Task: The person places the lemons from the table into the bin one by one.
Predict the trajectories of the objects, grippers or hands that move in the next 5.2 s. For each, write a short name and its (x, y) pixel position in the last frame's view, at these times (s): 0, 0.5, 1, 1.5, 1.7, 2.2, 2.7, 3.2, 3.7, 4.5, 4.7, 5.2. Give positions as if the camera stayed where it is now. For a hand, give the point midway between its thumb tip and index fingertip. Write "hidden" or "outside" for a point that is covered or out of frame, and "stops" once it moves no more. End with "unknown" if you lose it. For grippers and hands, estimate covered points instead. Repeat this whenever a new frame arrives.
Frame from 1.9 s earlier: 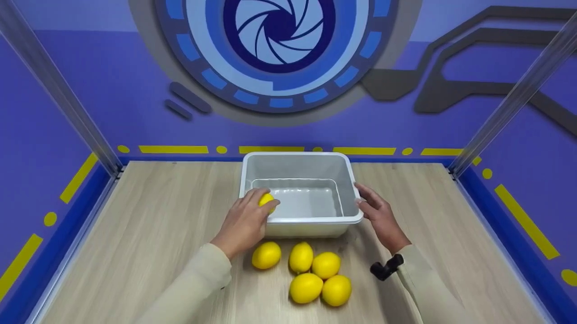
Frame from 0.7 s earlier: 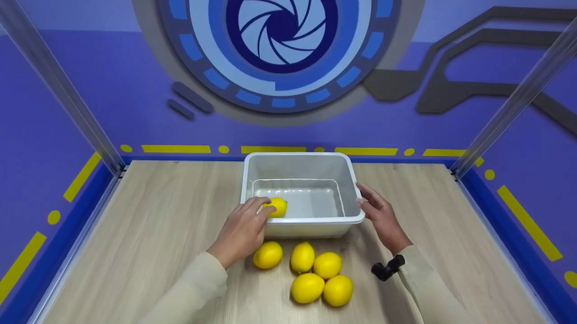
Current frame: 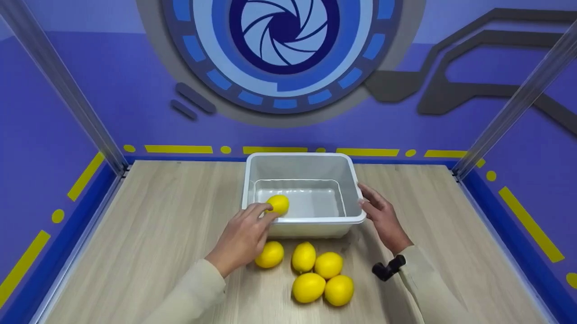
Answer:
left hand: (279, 223) (278, 228) (279, 232) (280, 235) (280, 237) (280, 247) (280, 251) (279, 255) (280, 256) (279, 258) (280, 259) (285, 263)

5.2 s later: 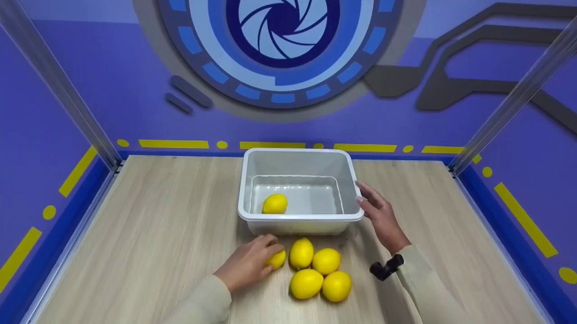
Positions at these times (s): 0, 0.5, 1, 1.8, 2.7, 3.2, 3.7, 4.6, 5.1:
yellow lemon: (273, 257) (273, 258) (273, 258) (274, 258) (275, 254) (278, 252) (279, 250) (280, 248) (281, 245)
left hand: (283, 259) (285, 262) (283, 261) (284, 262) (285, 258) (287, 256) (289, 254) stops

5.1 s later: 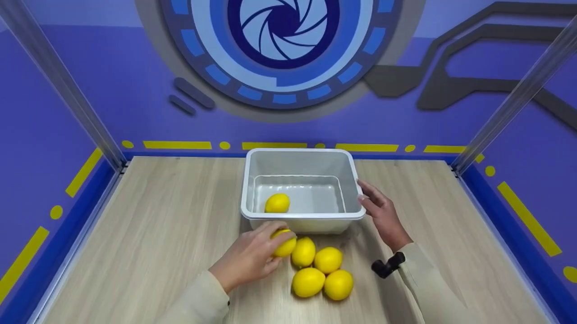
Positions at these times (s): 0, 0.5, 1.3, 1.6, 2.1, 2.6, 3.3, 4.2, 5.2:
yellow lemon: (282, 243) (283, 241) (285, 235) (283, 231) (282, 228) (281, 223) (281, 216) (281, 207) (279, 201)
left hand: (292, 248) (292, 246) (293, 241) (292, 237) (290, 233) (290, 228) (290, 221) (290, 214) (290, 210)

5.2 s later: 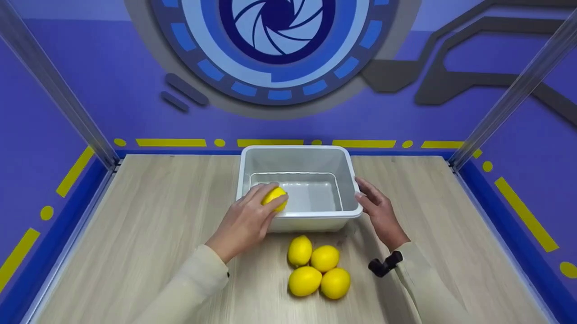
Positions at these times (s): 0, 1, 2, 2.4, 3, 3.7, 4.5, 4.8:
left hand: (286, 209) (287, 207) (282, 211) (286, 218) (290, 227) (295, 235) (301, 247) (304, 252)

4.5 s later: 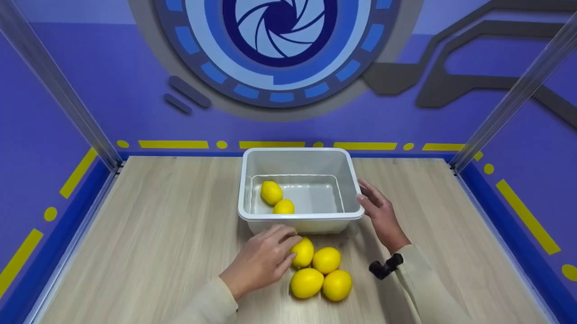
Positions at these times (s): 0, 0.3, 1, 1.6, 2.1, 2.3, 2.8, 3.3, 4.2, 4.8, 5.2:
yellow lemon: (301, 252) (301, 252) (301, 252) (301, 252) (302, 252) (302, 253) (296, 256) (290, 258) (286, 259) stops
left hand: (303, 248) (306, 253) (311, 262) (311, 261) (309, 261) (306, 261) (303, 261) (297, 262) (293, 262) stops

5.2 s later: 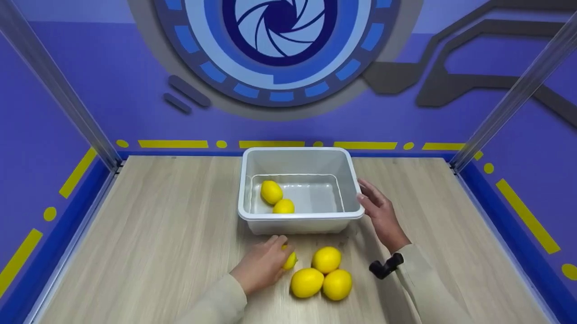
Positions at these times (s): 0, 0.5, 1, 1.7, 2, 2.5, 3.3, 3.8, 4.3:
yellow lemon: (285, 257) (286, 256) (289, 255) (292, 253) (293, 251) (295, 249) (296, 245) (298, 242) (301, 238)
left hand: (291, 261) (294, 260) (295, 260) (299, 256) (299, 255) (300, 252) (301, 249) (304, 246) (306, 241)

